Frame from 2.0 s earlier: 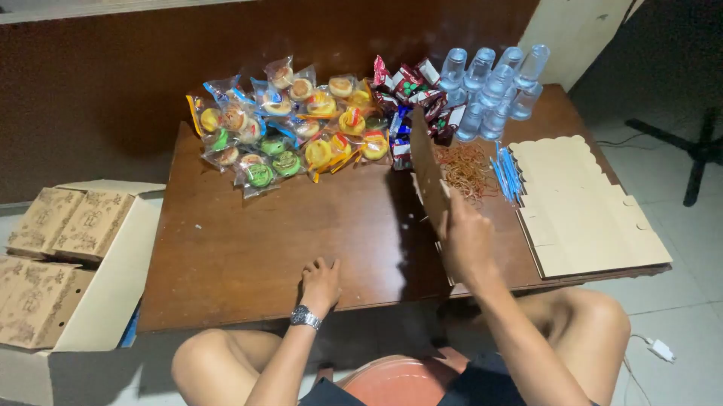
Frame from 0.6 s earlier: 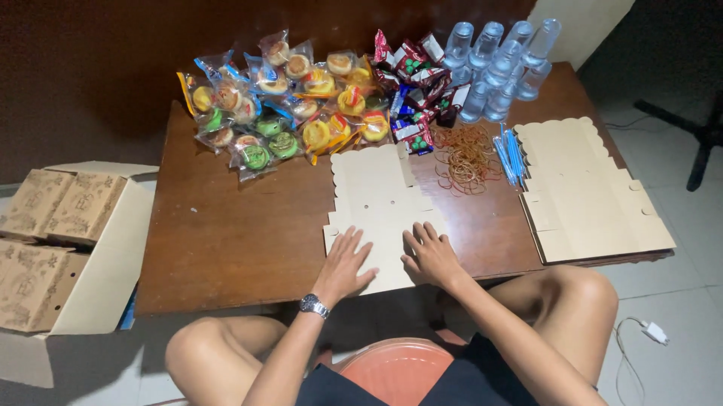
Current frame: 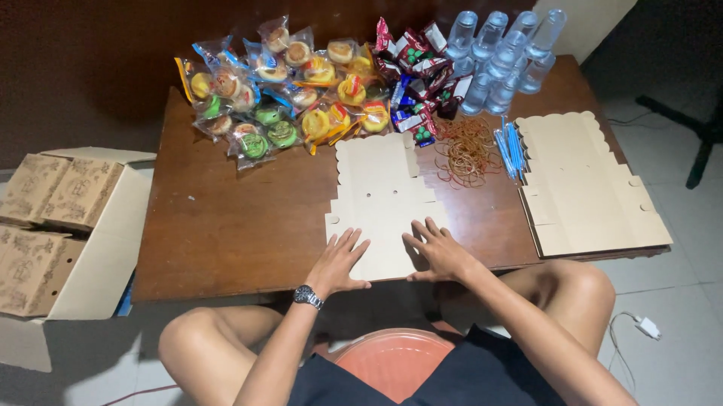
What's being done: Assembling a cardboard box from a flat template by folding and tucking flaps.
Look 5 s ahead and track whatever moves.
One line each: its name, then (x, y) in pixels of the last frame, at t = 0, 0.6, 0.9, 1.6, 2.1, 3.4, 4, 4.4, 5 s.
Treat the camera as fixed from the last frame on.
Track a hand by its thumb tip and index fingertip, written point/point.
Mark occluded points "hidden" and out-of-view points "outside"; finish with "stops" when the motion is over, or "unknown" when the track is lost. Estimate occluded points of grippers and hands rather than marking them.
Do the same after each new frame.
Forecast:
left hand: (371, 288)/(370, 243) (369, 274)/(363, 246) (363, 264)/(360, 251) (341, 243)/(338, 238) (342, 240)/(332, 232) (376, 268)/(386, 247) (385, 273)/(386, 247) (390, 272)/(386, 246) (437, 264)/(430, 243)
right hand: (407, 280)/(403, 235) (410, 276)/(405, 239) (425, 260)/(413, 245) (433, 232)/(438, 227) (436, 231)/(446, 209) (430, 234)/(444, 214) (375, 277)/(380, 243) (404, 271)/(408, 239) (417, 272)/(413, 244)

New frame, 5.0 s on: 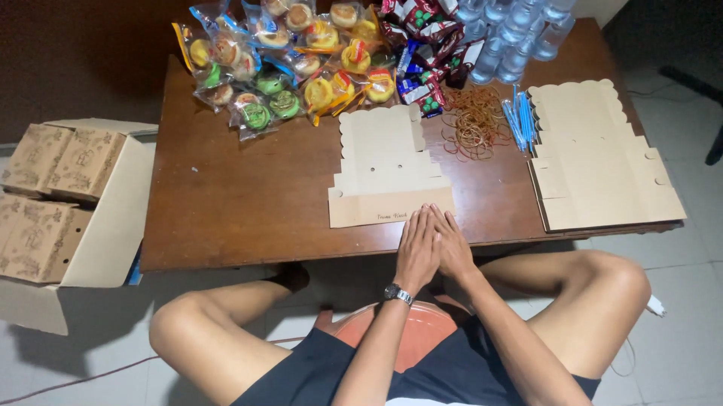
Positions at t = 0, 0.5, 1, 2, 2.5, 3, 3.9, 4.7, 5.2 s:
brown cardboard box template with scalloped edges: (386, 171) (388, 171) (387, 171) (388, 170) (388, 170) (387, 172) (389, 179) (383, 197) (384, 185)
left hand: (440, 235)/(434, 214) (422, 238)/(405, 216) (381, 242)/(367, 220) (380, 244)/(367, 220) (380, 244)/(368, 222) (362, 238)/(353, 210) (358, 235)/(352, 209) (325, 227)/(334, 216) (334, 210)/(326, 207)
right hand: (420, 244)/(417, 215) (416, 239)/(418, 210) (413, 236)/(418, 209) (399, 241)/(403, 217) (426, 235)/(423, 215) (421, 227)/(416, 202) (416, 230)/(416, 205) (436, 220)/(437, 207) (439, 210)/(443, 198)

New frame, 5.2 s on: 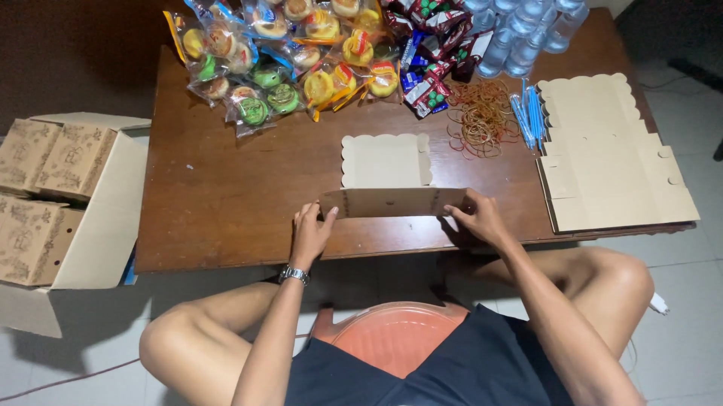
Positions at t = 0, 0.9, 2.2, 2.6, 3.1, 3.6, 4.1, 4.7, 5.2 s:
left hand: (336, 211)/(327, 208) (338, 216)/(344, 196) (389, 216)/(358, 200) (386, 219)/(358, 202) (365, 220)/(357, 203) (353, 216)/(355, 202) (360, 204)/(349, 183) (356, 184)/(370, 137) (350, 178)/(364, 135)
right hand: (444, 212)/(449, 199) (444, 208)/(440, 185) (395, 216)/(431, 192) (409, 215)/(432, 191) (427, 211)/(432, 191) (426, 211)/(430, 191) (423, 193)/(424, 182) (421, 178)/(389, 138) (423, 183)/(384, 135)

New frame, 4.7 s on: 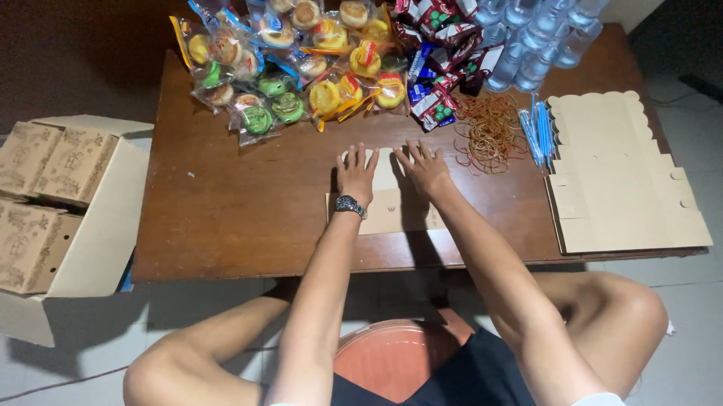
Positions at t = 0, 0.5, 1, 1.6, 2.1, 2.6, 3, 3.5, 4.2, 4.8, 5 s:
left hand: (361, 197)/(377, 150) (355, 191)/(371, 148) (355, 197)/(371, 149) (357, 207)/(375, 163) (364, 220)/(372, 173) (365, 207)/(375, 177) (361, 195)/(372, 178) (359, 195)/(372, 176) (394, 197)/(415, 175) (390, 201)/(414, 168) (380, 199)/(401, 166)
right hand: (427, 192)/(395, 150) (429, 198)/(391, 148) (432, 201)/(394, 151) (433, 207)/(394, 160) (434, 205)/(395, 165) (413, 192)/(382, 164) (411, 191)/(387, 165) (429, 192)/(408, 162) (430, 206)/(415, 162) (427, 212)/(415, 163) (426, 214)/(417, 163)

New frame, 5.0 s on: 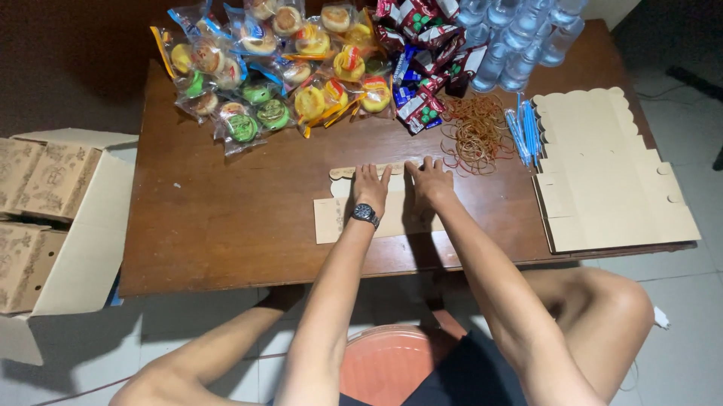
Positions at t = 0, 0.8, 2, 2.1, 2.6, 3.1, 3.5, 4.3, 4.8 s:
left hand: (369, 201)/(389, 168) (346, 200)/(344, 163) (349, 197)/(348, 175) (350, 198)/(347, 175) (349, 195)/(347, 175) (348, 194)/(346, 175) (363, 203)/(372, 192) (361, 212)/(371, 195) (375, 220)/(373, 186)
right hand: (416, 215)/(405, 164) (416, 215)/(406, 161) (422, 204)/(386, 173) (421, 204)/(385, 174) (420, 200)/(384, 172) (420, 202)/(385, 172) (417, 201)/(380, 178) (390, 175)/(389, 155) (392, 167)/(389, 159)

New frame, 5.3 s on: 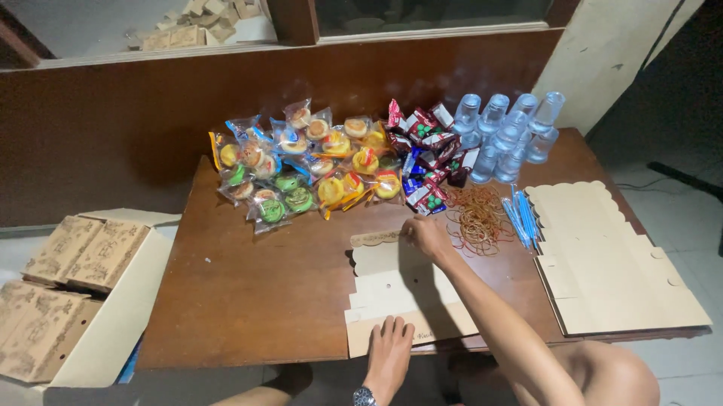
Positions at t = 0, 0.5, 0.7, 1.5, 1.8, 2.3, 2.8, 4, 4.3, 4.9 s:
brown cardboard box template with scalloped edges: (404, 292) (397, 307) (407, 305) stops
left hand: (395, 352)/(406, 332) (409, 345)/(404, 334) (409, 347)/(405, 334) (408, 312)/(406, 309) (397, 299)/(389, 277) (394, 305)/(386, 284) (394, 305)/(389, 275) (422, 287)/(406, 271) (392, 293)/(379, 273) (383, 300)/(373, 275)
right hand: (412, 237)/(405, 235) (416, 272)/(410, 265) (415, 299)/(413, 291) (406, 311)/(413, 302) (403, 310)/(411, 303) (378, 296)/(382, 278) (394, 289)/(399, 267) (417, 291)/(422, 268) (410, 292)/(422, 270) (392, 286)/(398, 265)

